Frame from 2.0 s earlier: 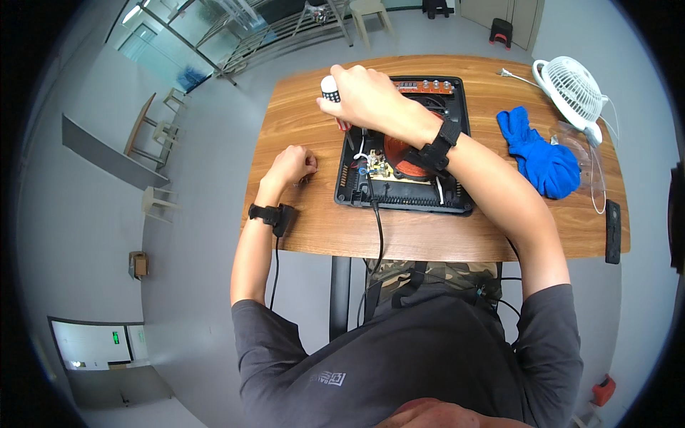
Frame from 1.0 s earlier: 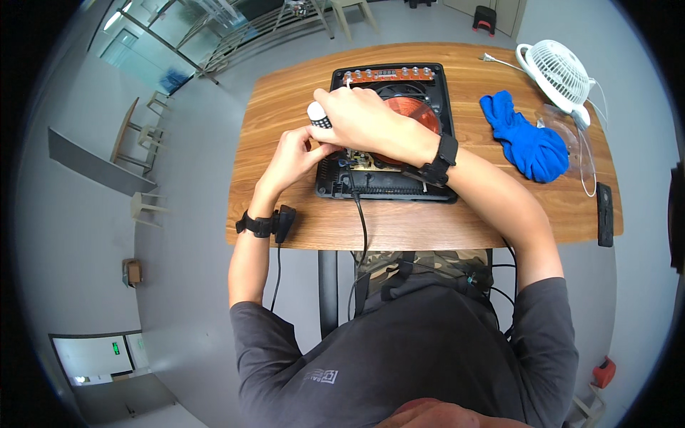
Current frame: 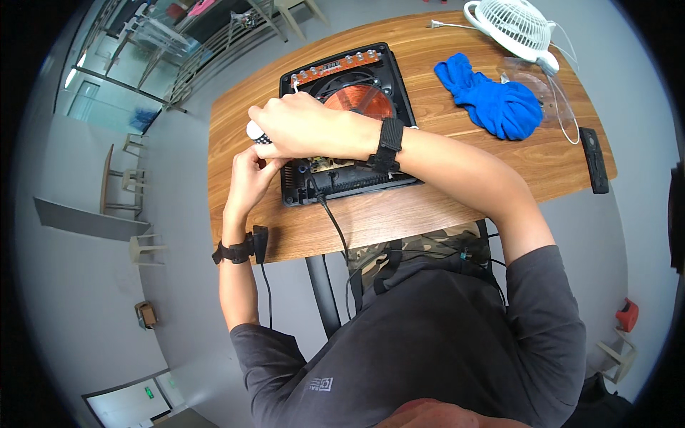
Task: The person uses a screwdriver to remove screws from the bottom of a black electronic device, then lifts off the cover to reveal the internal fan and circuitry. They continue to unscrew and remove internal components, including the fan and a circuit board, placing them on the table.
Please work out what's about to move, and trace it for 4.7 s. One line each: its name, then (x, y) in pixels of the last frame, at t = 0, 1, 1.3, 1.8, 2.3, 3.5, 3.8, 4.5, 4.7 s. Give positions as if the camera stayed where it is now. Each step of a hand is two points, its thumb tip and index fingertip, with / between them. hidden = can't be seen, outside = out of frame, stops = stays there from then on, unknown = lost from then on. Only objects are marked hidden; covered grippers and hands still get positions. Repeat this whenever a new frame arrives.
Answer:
red and white flag-pattern screwdriver: (261, 137) (259, 137) (259, 136) (246, 139) hidden hidden hidden hidden hidden
left hand: (282, 159)/(278, 155) (280, 156)/(278, 153) (282, 158)/(271, 159) (283, 159)/(273, 156) (274, 160)/(271, 160) (277, 157)/(269, 144) (270, 155)/(263, 143) (281, 152)/(272, 139) (270, 164)/(266, 151)
right hand: (259, 149)/(269, 123) (259, 149)/(266, 125) (260, 146)/(266, 122) (251, 149)/(262, 129) (252, 154)/(264, 145) (253, 156)/(260, 147) (246, 153)/(254, 140) (251, 150)/(260, 139) (251, 155)/(262, 143)

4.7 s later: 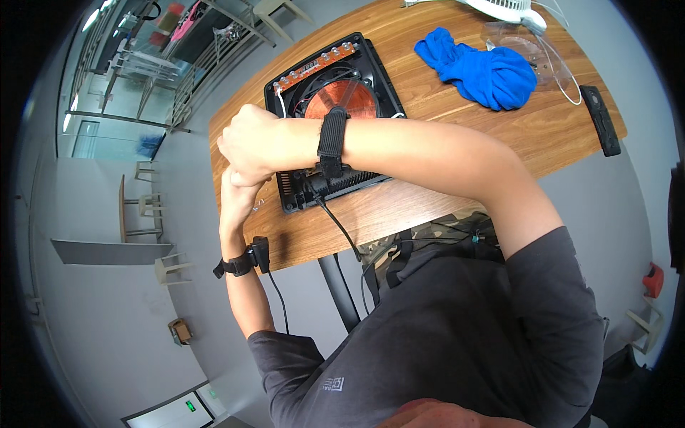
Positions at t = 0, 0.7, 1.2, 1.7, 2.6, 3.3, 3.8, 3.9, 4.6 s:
red and white flag-pattern screwdriver: hidden hidden (232, 160) (233, 153) (216, 151) (215, 150) (267, 121) (275, 116) (303, 85)
left hand: (266, 173)/(260, 161) (267, 165)/(260, 155) (265, 170)/(258, 161) (268, 166)/(259, 159) (266, 180)/(260, 178) stops
right hand: (243, 168)/(253, 155) (241, 170)/(247, 154) (247, 169)/(254, 154) (248, 161)/(243, 137) (222, 160)/(233, 142) (202, 163)/(213, 135) (232, 110)/(256, 93) (241, 105)/(265, 85) (269, 71)/(294, 55)

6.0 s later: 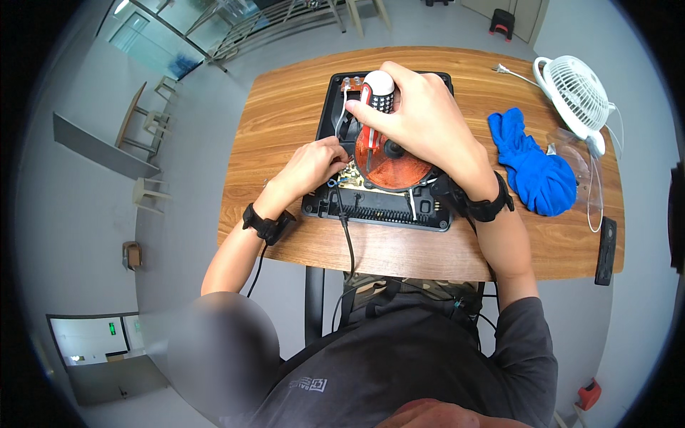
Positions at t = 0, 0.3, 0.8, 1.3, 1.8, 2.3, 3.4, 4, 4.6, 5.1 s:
red and white flag-pattern screwdriver: (372, 126) (375, 113) (368, 116) (368, 123) (365, 126) (378, 122) (357, 120) (361, 123) (490, 116) (494, 161)
left hand: (344, 165)/(343, 161) (343, 167)/(341, 162) (342, 168)/(342, 163) (345, 171)/(344, 162) (338, 170)/(337, 166) (342, 164)/(339, 159) (359, 173)/(359, 163) (322, 160)/(326, 149) (335, 167)/(338, 159) (350, 163)/(345, 160)
right hand: (354, 108)/(380, 94) (352, 115)/(379, 99) (346, 119)/(370, 101) (346, 130)/(363, 103) (339, 130)/(353, 100) (351, 100)/(372, 87) (341, 98)/(366, 78) (358, 82)/(385, 62) (474, 81)/(499, 83) (483, 137)/(504, 138)

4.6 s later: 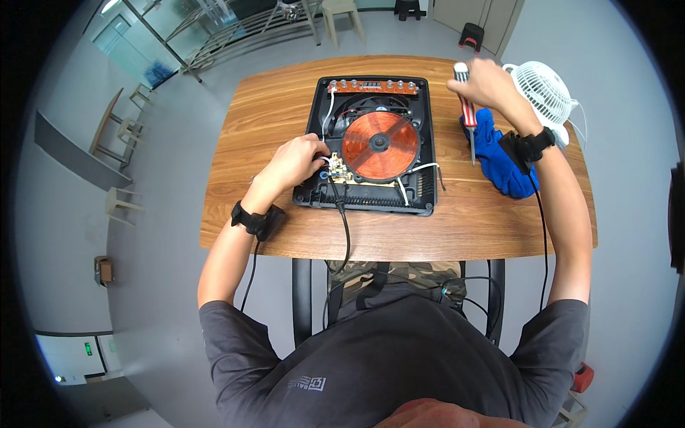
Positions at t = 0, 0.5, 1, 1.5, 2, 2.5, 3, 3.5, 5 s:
red and white flag-pattern screwdriver: (468, 107) (470, 152) (466, 154) (453, 156) stops
round copper induction coil: (380, 143) (380, 143) (380, 143) (373, 146) (378, 141) (369, 130) (380, 141) (391, 131) (348, 98)
yellow main circuit board: (347, 174) (347, 174) (347, 174) (347, 174) (347, 174) (347, 174) (347, 174) (347, 174) (327, 156)
left hand: (323, 162)/(325, 154) (337, 158)/(331, 156) (336, 155)/(333, 150) (344, 142)/(335, 136) (347, 137)/(344, 138) (335, 126)/(335, 134) (344, 134)/(346, 144) (343, 130)/(346, 139) (315, 166)/(301, 144)
right hand: (450, 83)/(472, 85) (457, 135)/(475, 136) (448, 136)/(470, 134) (402, 125)/(420, 122) (404, 123)/(423, 127) (393, 100)/(414, 116) (404, 111)/(410, 127) (421, 106)/(422, 116) (388, 64)/(390, 81)

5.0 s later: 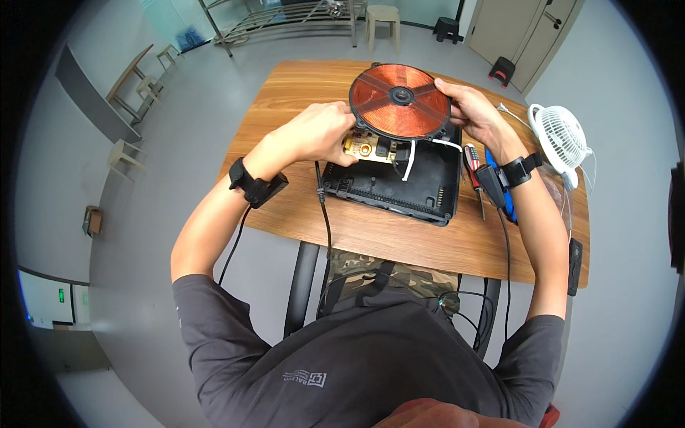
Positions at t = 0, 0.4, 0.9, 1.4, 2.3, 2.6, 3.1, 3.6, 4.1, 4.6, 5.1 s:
round copper induction coil: (400, 98) (383, 91) (427, 124) (422, 130) (413, 138) (410, 141) (410, 143) (415, 138) stops
yellow main circuit board: (366, 148) (354, 143) (398, 170) (396, 173) (385, 171) (383, 173) stops
left hand: (350, 155)/(341, 132) (340, 152)/(350, 112) (384, 180)/(375, 156) (382, 185)/(375, 155) (355, 155)/(348, 154) (354, 156)/(346, 155) (353, 157)/(344, 153) (355, 158)/(343, 155) (361, 158)/(343, 157) (357, 157)/(341, 153) (342, 142)/(333, 138)
right hand: (438, 79)/(437, 94) (420, 66)/(420, 81) (460, 104)/(460, 118) (456, 115)/(451, 125) (444, 121)/(436, 131) (439, 123)/(433, 134) (431, 132)/(444, 132) (366, 171)/(373, 160) (370, 179)/(375, 166) (366, 176)/(374, 164) (366, 175)/(371, 161)

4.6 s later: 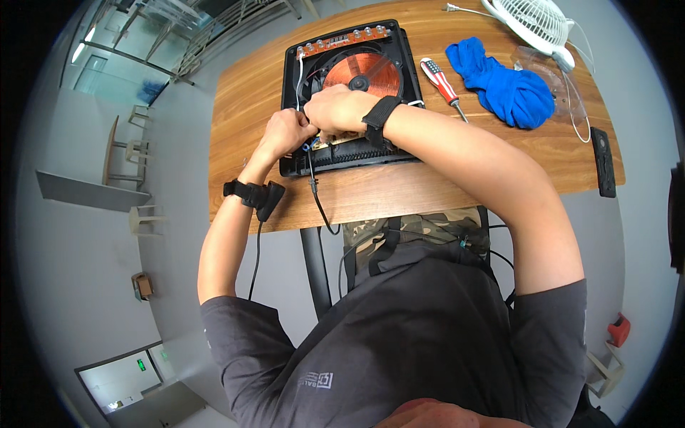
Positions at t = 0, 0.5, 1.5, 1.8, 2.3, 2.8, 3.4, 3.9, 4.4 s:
left hand: (315, 127)/(301, 129) (294, 120)/(285, 120) (313, 132)/(304, 134) (317, 130)/(304, 134) (319, 130)/(305, 137) (297, 120)/(289, 125) (323, 149)/(310, 144) (335, 147)/(317, 133) (340, 142)/(320, 128)
right hand: (327, 142)/(331, 126) (329, 141)/(330, 123) (331, 139)/(333, 122) (331, 139)/(332, 122) (331, 141)/(330, 123) (331, 141)/(332, 126) (361, 62)/(366, 45) (353, 65)/(372, 53) (351, 64)/(376, 60)

